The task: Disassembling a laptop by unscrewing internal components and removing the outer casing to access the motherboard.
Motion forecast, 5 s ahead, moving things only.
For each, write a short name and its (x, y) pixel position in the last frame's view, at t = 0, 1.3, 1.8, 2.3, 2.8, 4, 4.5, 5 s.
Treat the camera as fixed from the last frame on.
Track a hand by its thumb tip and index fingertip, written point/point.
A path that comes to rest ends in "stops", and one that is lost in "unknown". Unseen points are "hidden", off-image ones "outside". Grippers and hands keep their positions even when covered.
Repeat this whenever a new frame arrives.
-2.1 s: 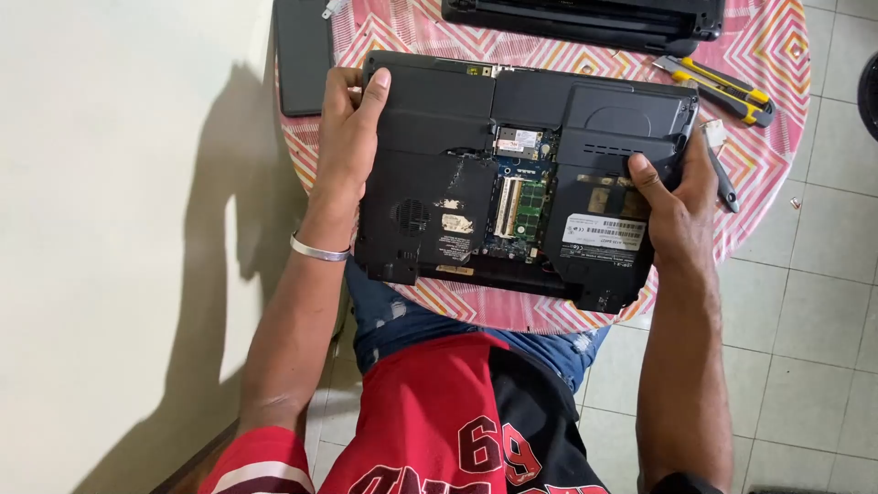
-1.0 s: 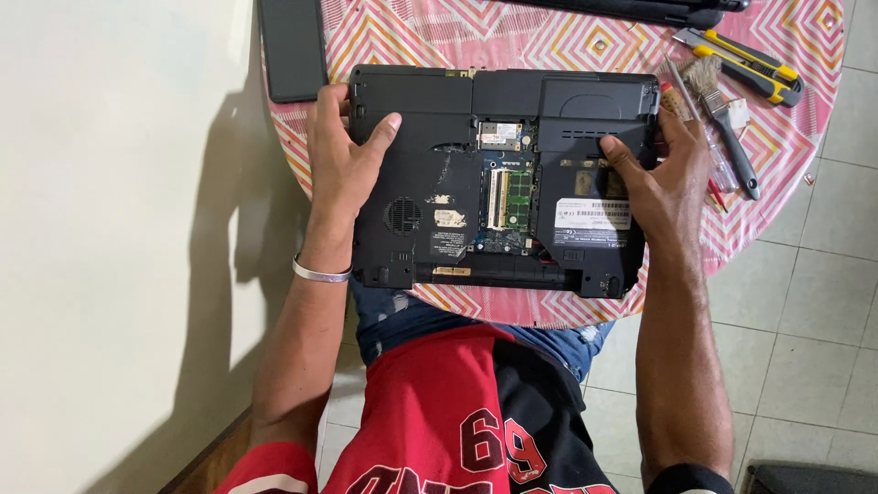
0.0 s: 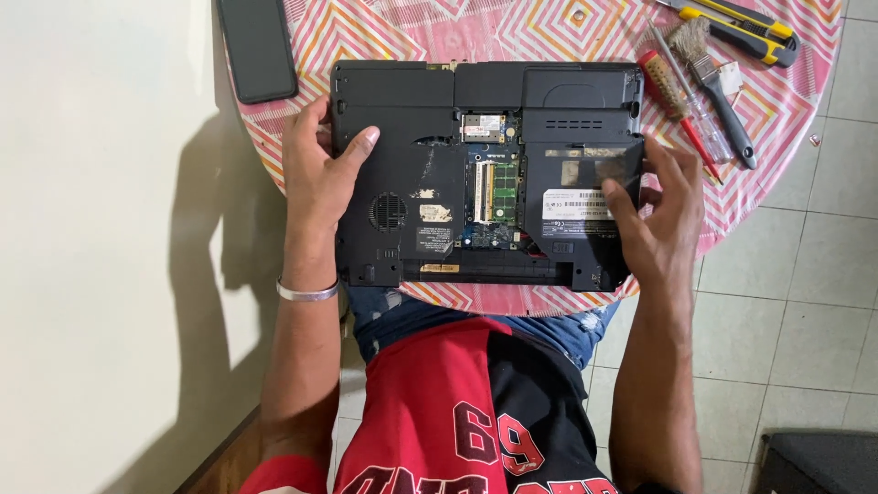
black laptop cover panel with vent: (398, 172) (399, 166) (400, 168) (392, 172) (397, 168) (381, 160) stops
left hand: (379, 128)/(332, 98) (339, 165)/(330, 155) (415, 290)/(319, 216) (386, 285)/(300, 239) (391, 282)/(321, 236) (569, 293)/(649, 248) (588, 291)/(644, 264) (594, 293)/(637, 270)
right hand: (603, 182)/(645, 137) (543, 257)/(601, 192) (535, 255)/(592, 194) (532, 264)/(585, 200) (544, 259)/(590, 204) (607, 289)/(670, 237) (663, 268)/(678, 246) (679, 133)/(690, 120)

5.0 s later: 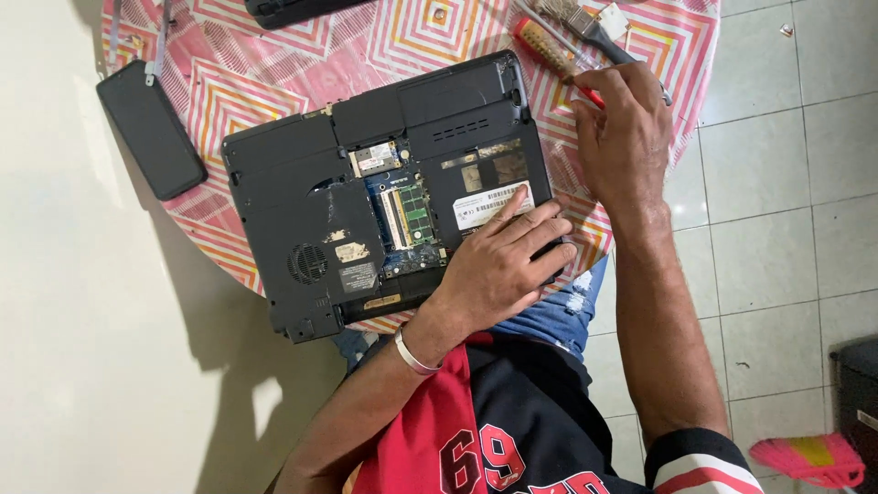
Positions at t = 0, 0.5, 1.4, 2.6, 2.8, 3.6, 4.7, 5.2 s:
red screwdriver: (565, 69) (641, 147) (636, 293) (608, 278) (602, 277) (598, 249) (606, 256) (608, 282)
left hand: (544, 281)/(571, 249) (564, 280)/(564, 240) (557, 279)/(564, 238) (654, 322)/(629, 255) (609, 297)/(637, 238) (617, 291)/(603, 248) (613, 285)/(619, 236) (601, 291)/(609, 276)
right hand: (577, 97)/(582, 81) (619, 181)/(624, 155) (609, 289)/(606, 270) (623, 316)/(668, 260) (660, 295)/(634, 254) (613, 310)/(634, 243) (662, 282)/(664, 261) (666, 323)/(661, 305)

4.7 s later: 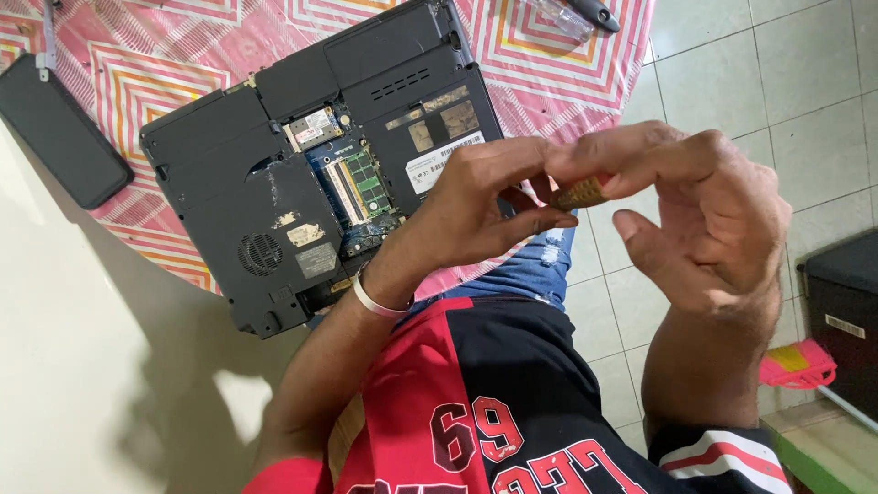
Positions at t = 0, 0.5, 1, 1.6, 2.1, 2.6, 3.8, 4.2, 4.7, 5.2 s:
red screwdriver: (564, 198) (568, 225) (573, 233) (566, 211) (578, 208) (560, 213) (572, 202) (571, 205) (698, 192) (556, 246)
left hand: (575, 227)/(575, 174) (561, 234)/(571, 219) (538, 224)/(583, 225) (579, 248)/(534, 208) (573, 235)/(558, 224) (566, 236)/(563, 216) (562, 223)/(564, 208) (577, 230)/(541, 215) (544, 187)/(551, 182) (172, 215)/(148, 204)
right hand: (618, 212)/(618, 190) (629, 256)/(619, 237) (614, 257)/(574, 250) (607, 212)/(569, 201) (572, 214)/(643, 170) (621, 228)/(607, 225) (654, 209)/(633, 194) (645, 203)/(615, 194) (818, 149)/(765, 136) (475, 224)/(503, 153)

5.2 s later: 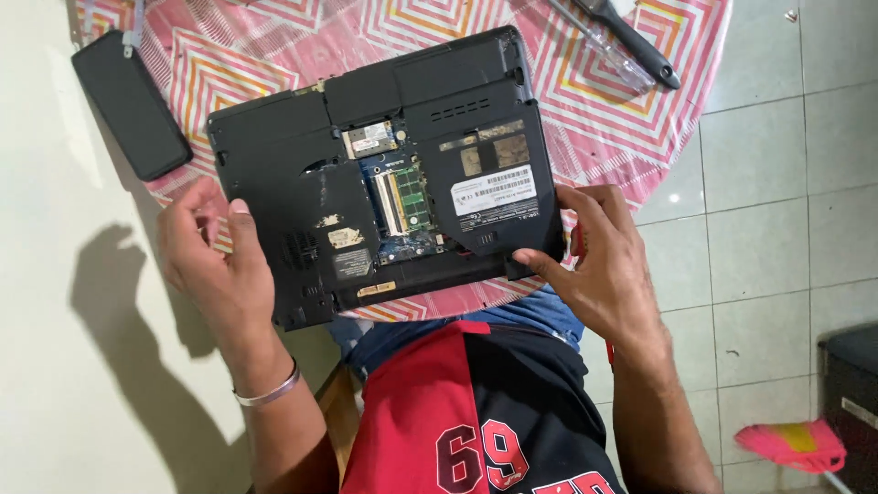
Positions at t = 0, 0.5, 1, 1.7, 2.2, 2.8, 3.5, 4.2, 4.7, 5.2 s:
red screwdriver: (593, 288) (570, 272) (517, 257) (428, 271) (465, 269) (498, 260) (586, 263) (593, 259) (577, 265) (564, 254)
black laptop cover panel with vent: (291, 203) (279, 212) (279, 207) (219, 233) (170, 269) (113, 232) (107, 81) (175, 80) (168, 129) (144, 135)
left hand: (232, 202)/(211, 188) (236, 219)/(220, 193) (352, 301)/(221, 217) (278, 318)/(151, 284) (233, 332)/(165, 288) (155, 317)/(128, 260) (135, 112)/(11, 78) (179, 105)/(83, 70) (183, 146)/(107, 123) (302, 286)/(252, 262)
right hand: (515, 254)/(552, 189) (511, 258)/(550, 187) (463, 262)/(481, 193) (389, 280)/(368, 206) (422, 262)/(412, 195) (457, 246)/(451, 177) (546, 220)/(560, 160) (548, 229)/(562, 175) (530, 240)/(555, 180) (510, 266)/(548, 175)

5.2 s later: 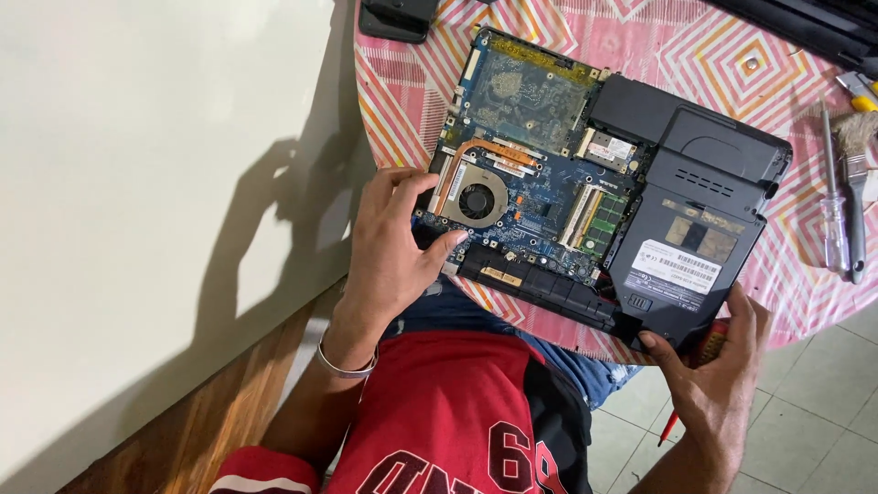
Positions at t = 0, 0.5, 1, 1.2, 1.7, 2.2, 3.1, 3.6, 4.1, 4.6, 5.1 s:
red screwdriver: (705, 357) (706, 353) (708, 350) (714, 354) (734, 352) (821, 337) outside outside outside outside outside
left hand: (462, 232)/(435, 180) (460, 215)/(447, 197) (473, 223)/(448, 171) (472, 223)/(448, 173) (444, 193)/(428, 178) (457, 169)/(455, 141) (778, 153)/(849, 156) (801, 148)/(837, 143) (851, 148)/outside (829, 164)/(796, 161) (850, 166)/(851, 153)
right hand: (647, 335)/(728, 281) (644, 338)/(729, 279) (619, 353)/(738, 276) (634, 342)/(734, 288) (684, 332)/(751, 276) (824, 322)/(807, 275) outside outside outside outside unknown

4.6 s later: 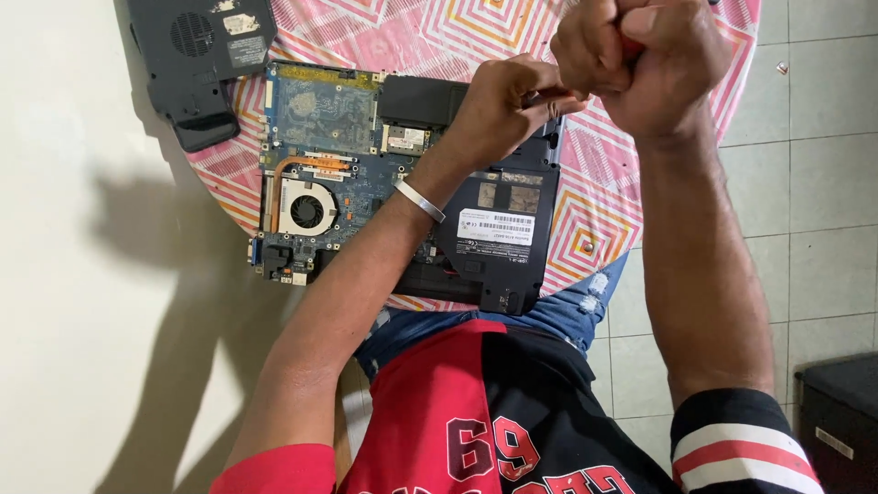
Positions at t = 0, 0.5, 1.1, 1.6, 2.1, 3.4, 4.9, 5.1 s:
red screwdriver: (604, 62) (601, 45) (611, 42) (606, 34) (606, 37) (637, 34) (639, 141) (631, 139)
left hand: (583, 106)/(557, 111) (589, 104)/(588, 92) (584, 98)/(582, 84) (587, 97)/(577, 86) (584, 97)/(583, 85) (570, 105)/(585, 85) (548, 106)/(554, 105) (547, 107)/(547, 99)

